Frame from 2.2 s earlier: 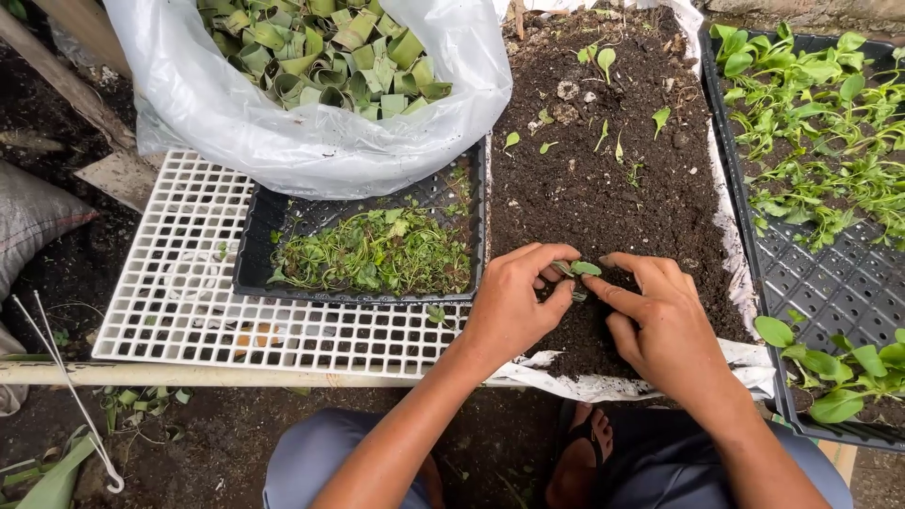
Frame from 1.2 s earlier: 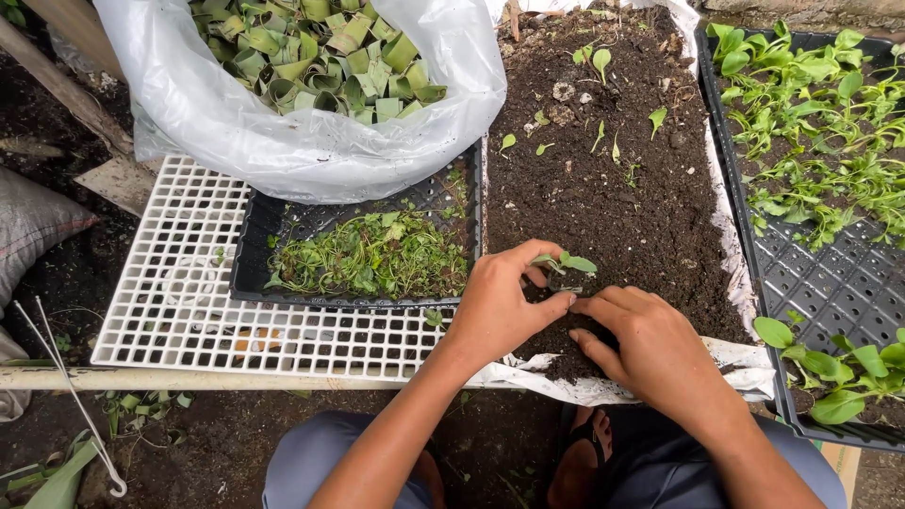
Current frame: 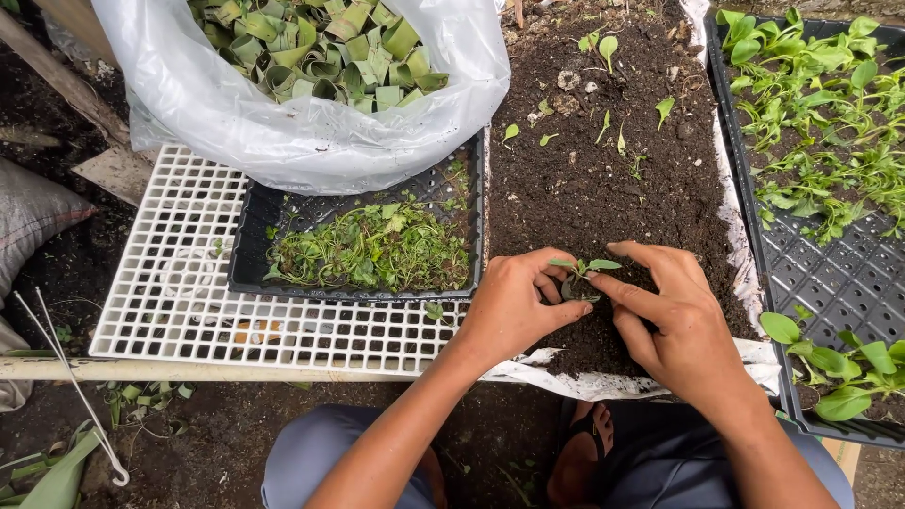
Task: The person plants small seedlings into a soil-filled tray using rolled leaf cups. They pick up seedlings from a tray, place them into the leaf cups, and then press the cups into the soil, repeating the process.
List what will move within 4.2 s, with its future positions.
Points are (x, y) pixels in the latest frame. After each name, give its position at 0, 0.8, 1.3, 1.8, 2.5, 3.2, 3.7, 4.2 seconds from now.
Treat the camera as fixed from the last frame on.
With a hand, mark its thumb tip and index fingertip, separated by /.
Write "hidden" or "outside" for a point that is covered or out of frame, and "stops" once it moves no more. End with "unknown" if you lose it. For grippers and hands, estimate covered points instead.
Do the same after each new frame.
broad-leaved seedling: (585, 267) (579, 264) (583, 266) (585, 263) (581, 260) (630, 270) (818, 281) (803, 315)
rolled leaf cup: (578, 290) (571, 288) (577, 291) (579, 289) (577, 289) (633, 296) (827, 306) (811, 336)
left hand: (591, 308)/(578, 268) (583, 301)/(580, 264) (586, 308)/(580, 267) (589, 306)/(579, 267) (589, 305)/(582, 273) (609, 330)/(609, 237) (604, 309)/(602, 246) (603, 309)/(601, 247)
right hand: (621, 299)/(591, 277) (616, 304)/(581, 284) (624, 303)/(586, 278) (637, 305)/(597, 279) (622, 312)/(589, 287) (635, 317)/(627, 276) (838, 322)/(833, 288) (821, 356)/(805, 317)

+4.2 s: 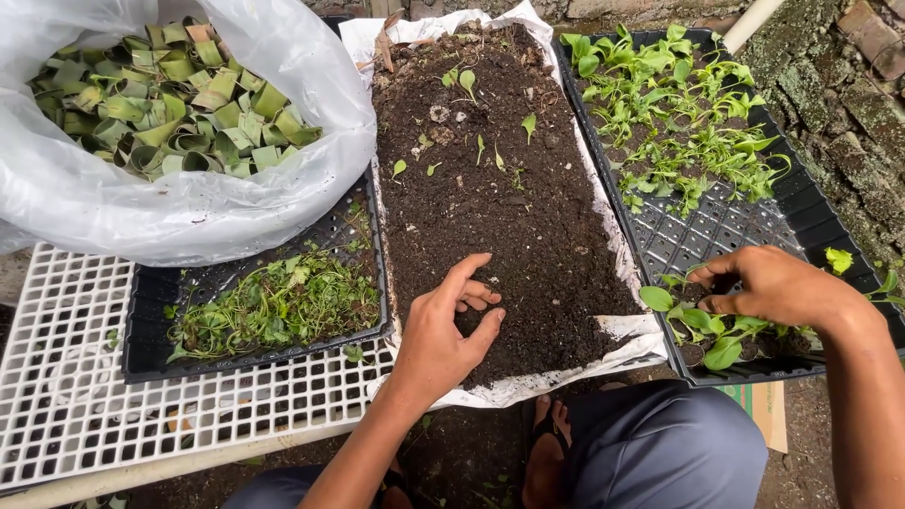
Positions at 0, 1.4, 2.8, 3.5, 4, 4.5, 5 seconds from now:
rolled leaf cup: hidden hidden hidden (494, 274) (506, 263) (474, 294) (471, 297)
left hand: (502, 313)/(488, 256) (492, 309)/(485, 304) (245, 106)/(262, 115) (482, 293)/(484, 292) (398, 269)/(402, 255) (254, 255)/(261, 245) (232, 294)/(242, 280)
right hand: (706, 310)/(688, 280) (512, 305)/(497, 288) (497, 300)/(485, 277) (488, 299)/(491, 244) (509, 289)/(500, 241) (476, 309)/(459, 284) (478, 309)/(469, 268)

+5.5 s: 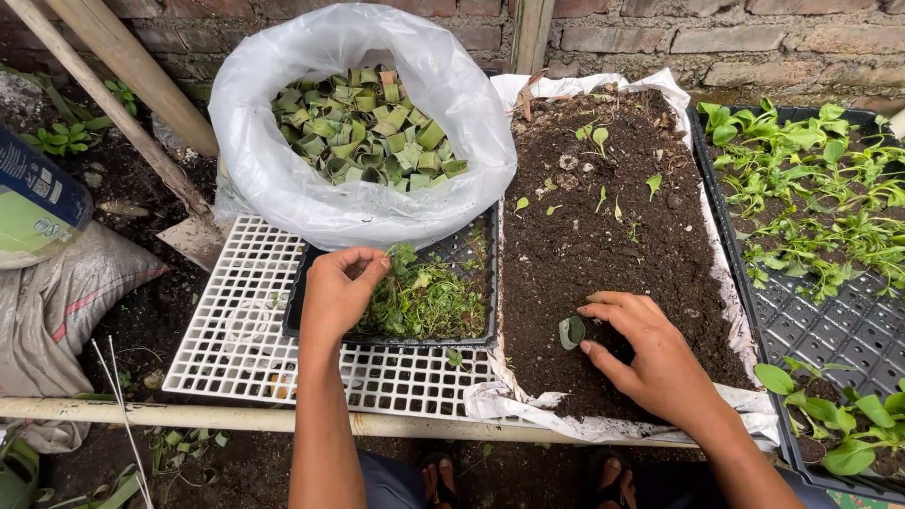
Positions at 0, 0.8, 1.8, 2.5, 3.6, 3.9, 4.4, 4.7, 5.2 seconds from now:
thin leafy sprig: hidden hidden (336, 245) (472, 280) (487, 234) (459, 259) hidden hidden hidden
narrow-leaved seedling: hidden hidden hidden hidden hidden hidden hidden (366, 267) (402, 283)
left hand: (386, 262)/(390, 263) (347, 302)/(345, 279) (327, 250)/(322, 233) (455, 278)/(462, 243) (345, 273)/(355, 264) (316, 261)/(320, 249) (357, 289)/(355, 289) (348, 271)/(356, 264) (393, 269)/(403, 251)
right hand: (585, 345)/(580, 313) (587, 347)/(582, 316) (589, 350)/(583, 321) (490, 304)/(489, 267) (508, 229)/(497, 219) (478, 258)/(464, 250) (468, 294)/(459, 266) (470, 302)/(456, 278) (411, 296)/(399, 290)

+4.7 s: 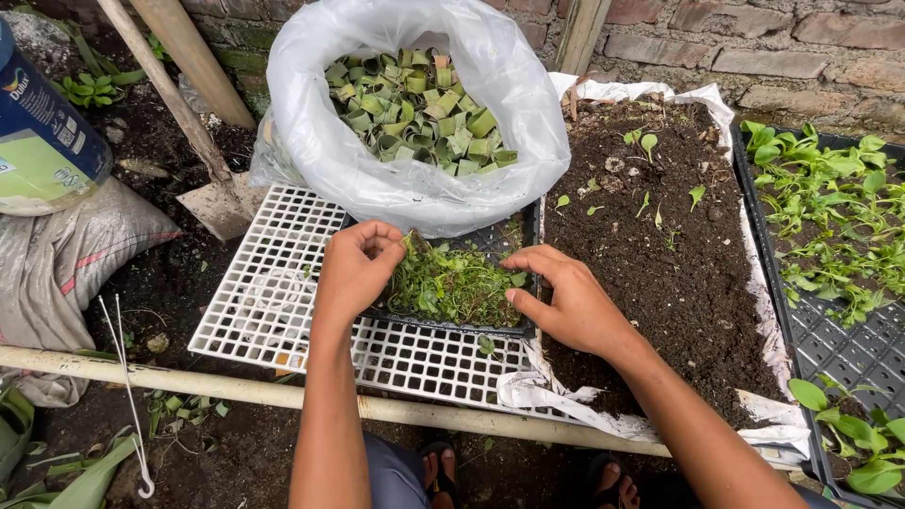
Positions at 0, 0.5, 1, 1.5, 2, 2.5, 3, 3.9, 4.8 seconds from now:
narrow-leaved seedling: (413, 247) (451, 267) (434, 251) (468, 240) (501, 238) (505, 237) (470, 277) hidden hidden
small frilly-leaved seedling: hidden hidden hidden hidden hidden hidden hidden (405, 205) (546, 205)
left hand: (396, 250)/(403, 244) (446, 252)/(457, 235) (424, 238)/(432, 227) (440, 222)/(441, 211) (501, 259)/(491, 248) (482, 246)/(481, 237) (364, 260)/(351, 242) (398, 219)/(399, 212) (448, 245)/(450, 232)
right hand: (517, 292)/(503, 267) (458, 281)/(445, 274) (494, 277)/(487, 255) (493, 261)/(483, 256) (523, 240)/(512, 238) (532, 238)/(522, 233) (481, 279)/(473, 274) (489, 297)/(478, 283) (547, 213)/(540, 204)

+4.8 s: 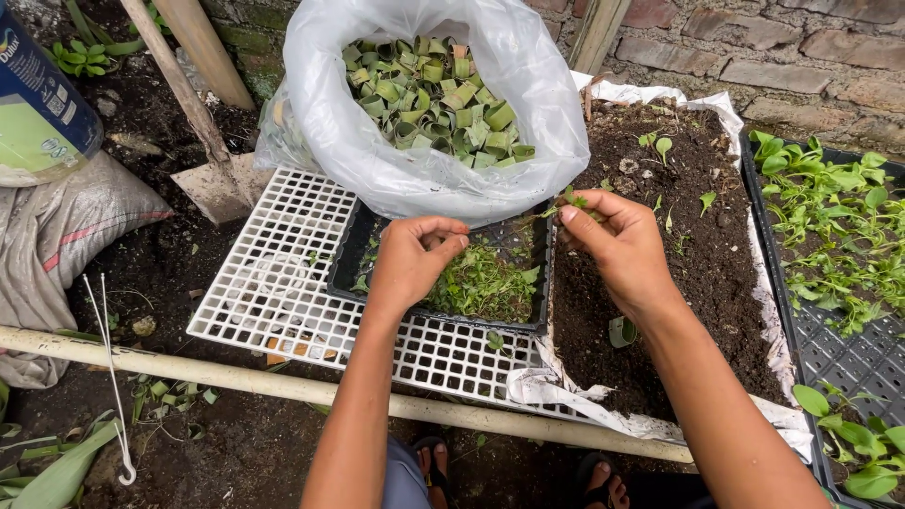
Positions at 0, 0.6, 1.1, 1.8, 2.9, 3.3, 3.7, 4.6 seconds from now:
small frilly-leaved seedling: (566, 202) (539, 242) (548, 240) (559, 253) (582, 269) (581, 257) (595, 275) (605, 294)
left hand: (463, 239)/(465, 225) (519, 251)/(523, 240) (513, 249)/(517, 240) (532, 258)/(532, 251) (530, 248)/(530, 241) (562, 268)/(566, 259) (570, 288)/(580, 275) (584, 310)/(591, 304)
right hand: (566, 211)/(560, 201) (549, 254)/(543, 225) (563, 248)/(559, 226) (557, 267)/(561, 229) (561, 285)/(578, 263) (566, 285)/(585, 245) (577, 296)/(577, 269) (600, 319)/(582, 287)

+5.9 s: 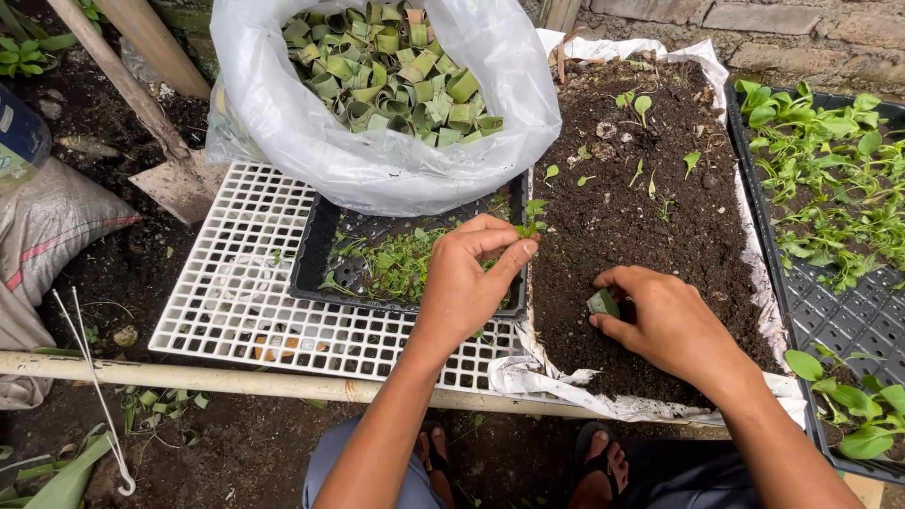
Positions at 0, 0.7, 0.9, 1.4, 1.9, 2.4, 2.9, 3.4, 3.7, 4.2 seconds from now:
small frilly-leaved seedling: (532, 219) (556, 211) (578, 229) (608, 261) (590, 273) (592, 271) (598, 269) stops
left hand: (533, 246)/(536, 248) (559, 232)/(564, 233) (590, 254)/(588, 245) (619, 282)/(622, 281) (595, 293)/(592, 284) (594, 288)/(595, 282) (605, 295)/(602, 286) stops
right hand: (597, 322)/(597, 285) (674, 316)/(679, 285) (663, 349)/(674, 317) (623, 361)/(636, 339) (625, 361)/(638, 341) (641, 318)/(637, 326) (693, 223)/(671, 240) (725, 244)/(689, 249) (699, 248)/(658, 244) (630, 327)/(606, 302)

